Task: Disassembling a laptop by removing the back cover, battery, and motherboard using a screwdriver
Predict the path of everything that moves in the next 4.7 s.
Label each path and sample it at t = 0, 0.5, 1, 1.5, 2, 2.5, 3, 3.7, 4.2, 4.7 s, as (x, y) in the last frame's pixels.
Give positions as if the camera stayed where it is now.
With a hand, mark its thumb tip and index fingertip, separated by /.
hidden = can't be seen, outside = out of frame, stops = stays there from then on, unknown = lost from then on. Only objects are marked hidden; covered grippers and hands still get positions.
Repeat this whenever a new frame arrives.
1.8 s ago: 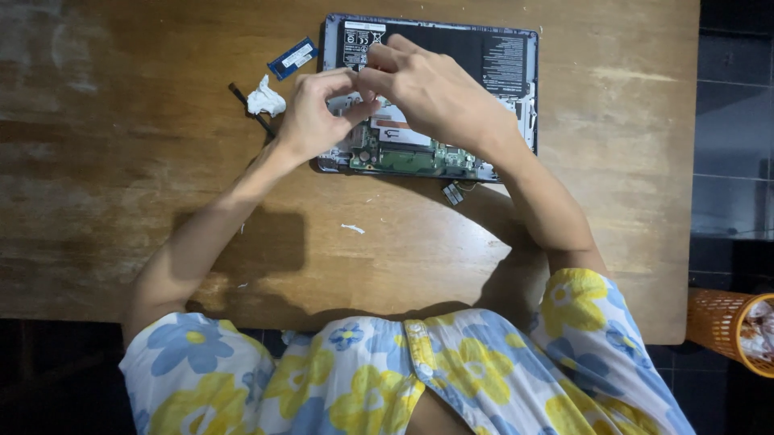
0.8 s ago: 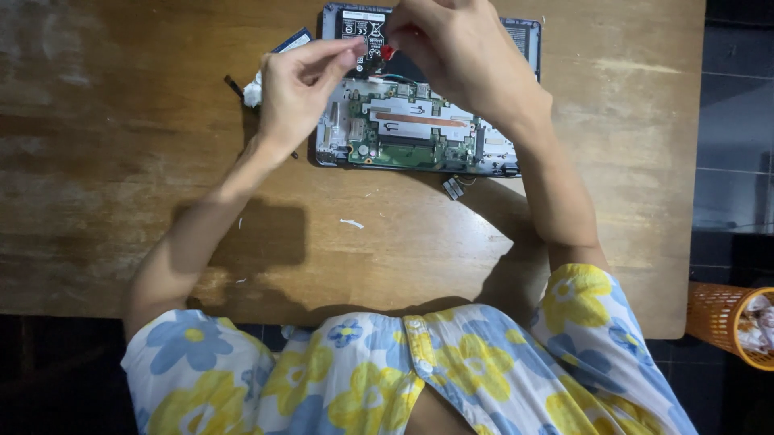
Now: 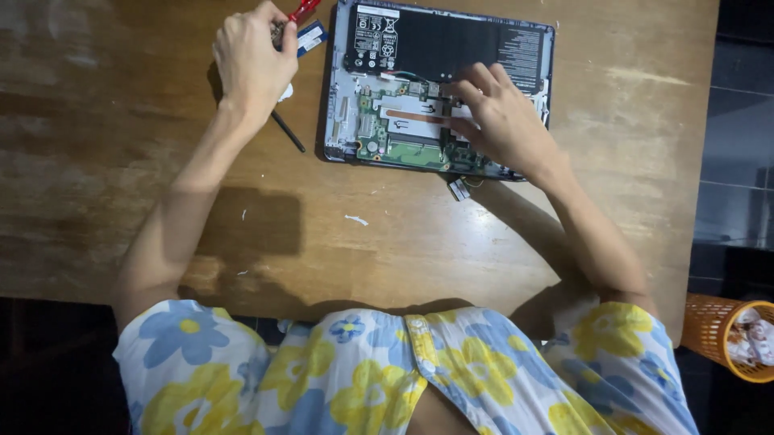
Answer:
red-handled screwdriver: (298, 14) (286, 21) (274, 30) stops
silver heat sink plate with copper strip: (423, 117) (434, 120) (432, 119) (435, 122) (319, 34) (273, 52) (299, 10) (387, 28) (379, 34) (379, 34)
green motherboard: (423, 126) (423, 126) (423, 126) (423, 126) (423, 126) (421, 127) (430, 23) (435, 46) stops
thin black brush: (279, 121) (279, 121) (279, 121) (279, 121) (279, 121) (279, 121) (279, 121) (279, 121) (272, 114) (289, 106)
left hand: (289, 22)/(282, 25) (288, 38)/(275, 20) (394, 133)/(392, 93) (396, 129)/(390, 99) (275, 40)/(261, 21) (241, 77)/(226, 59) (283, 6)/outside (354, 36)/(344, 16) (263, 115)/(289, 117) (292, 111)/(294, 106)
right hand: (446, 121)/(449, 92) (454, 149)/(460, 103) (470, 145)/(466, 100) (466, 142)/(470, 103) (478, 115)/(504, 82) (489, 114)/(485, 89) (500, 14)/(515, 14) (497, 29)/(497, 11) (499, 37)/(502, 18) (507, 36)/(518, 7)

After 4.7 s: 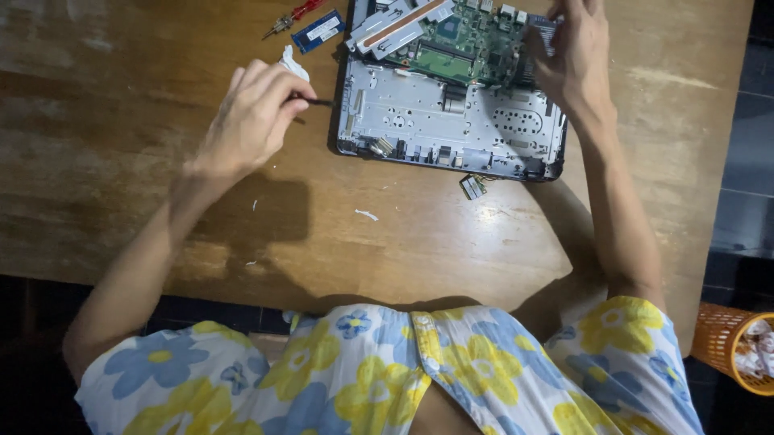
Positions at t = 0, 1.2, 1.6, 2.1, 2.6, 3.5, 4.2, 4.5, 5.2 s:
thin black brush: (307, 100) (346, 86) (344, 96) (350, 100) (392, 102) (372, 75) (435, 78) (437, 68) (433, 108)
left hand: (306, 103)/(308, 98) (318, 68)/(329, 40) (319, 70)/(329, 40) (320, 70)/(330, 40) (326, 71)/(334, 42) (332, 90)/(330, 38) (356, 95)/(334, 39) (356, 95)/(338, 43) (349, 94)/(340, 45)
right hand: (530, 32)/(543, 2) (385, 63)/(379, 76) (387, 65)/(383, 81) (387, 70)/(384, 88) (414, 68)/(415, 89) (395, 58)/(388, 67) (443, 44)/(439, 62) (439, 53)/(444, 66) (449, 78)/(445, 100)

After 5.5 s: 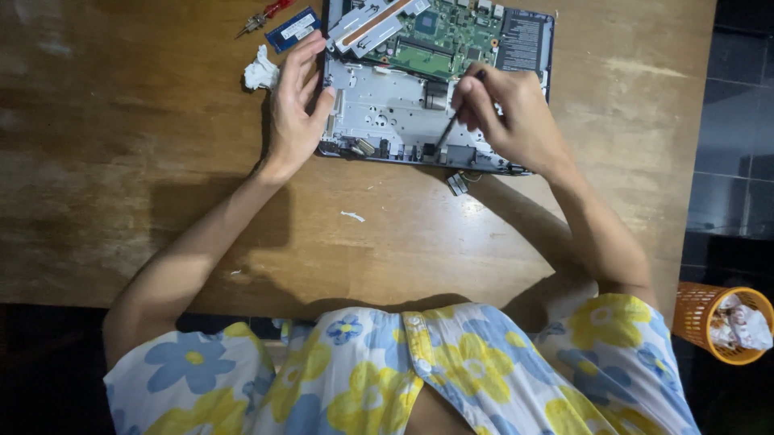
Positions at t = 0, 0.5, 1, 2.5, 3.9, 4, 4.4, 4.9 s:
thin black brush: (458, 112) (432, 77) (427, 84) (474, 125) (457, 123) (453, 118) (432, 131) (445, 119)
left hand: (330, 92)/(323, 45) (330, 92)/(328, 54) (331, 91)/(331, 61) (379, 164)/(378, 165) (372, 172)/(370, 168) stops
right hand: (468, 75)/(456, 99) (457, 65)/(443, 74) (437, 85)/(435, 88) (465, 129)/(456, 140) (445, 127)/(450, 142) (448, 119)/(450, 133) (428, 125)/(426, 139) (442, 122)/(438, 136)

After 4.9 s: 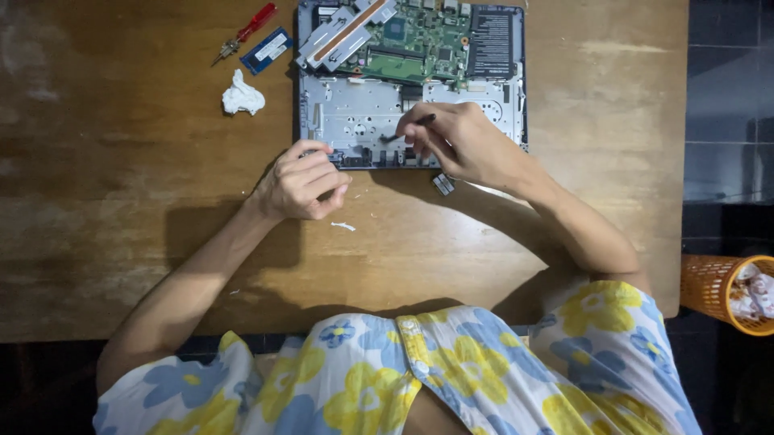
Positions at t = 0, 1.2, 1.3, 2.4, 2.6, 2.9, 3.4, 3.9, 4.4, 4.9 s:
thin black brush: (411, 128) (478, 110) (483, 90) (520, 72) (505, 86) (515, 89) (536, 79) (537, 76) (508, 102) hidden
left hand: (348, 185)/(345, 182) (358, 184)/(362, 189) (366, 186)/(368, 191) stops
right hand: (408, 132)/(407, 145) (470, 104)/(492, 121) (477, 88)/(487, 106) (519, 66)/(516, 75) (513, 75)/(512, 90) (526, 80)/(517, 99) (538, 76)/(535, 92) (540, 66)/(537, 89) (525, 86)/(509, 97) (536, 66)/(539, 81)

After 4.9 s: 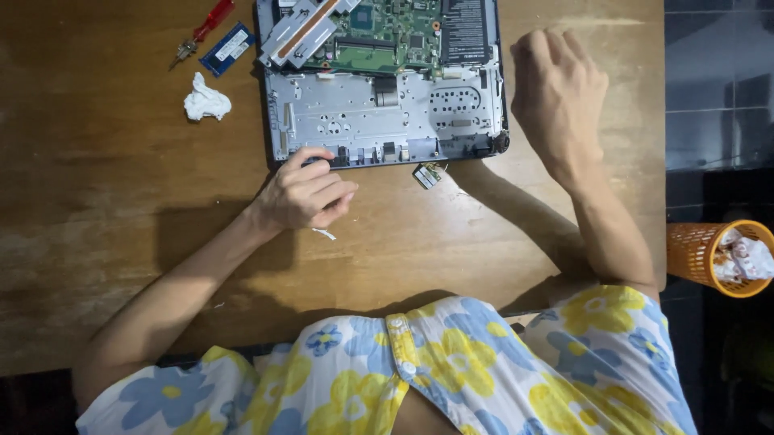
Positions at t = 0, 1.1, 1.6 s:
right hand: (513, 48)/(517, 62) (530, 15)/(520, 35) (526, 27)/(515, 57)

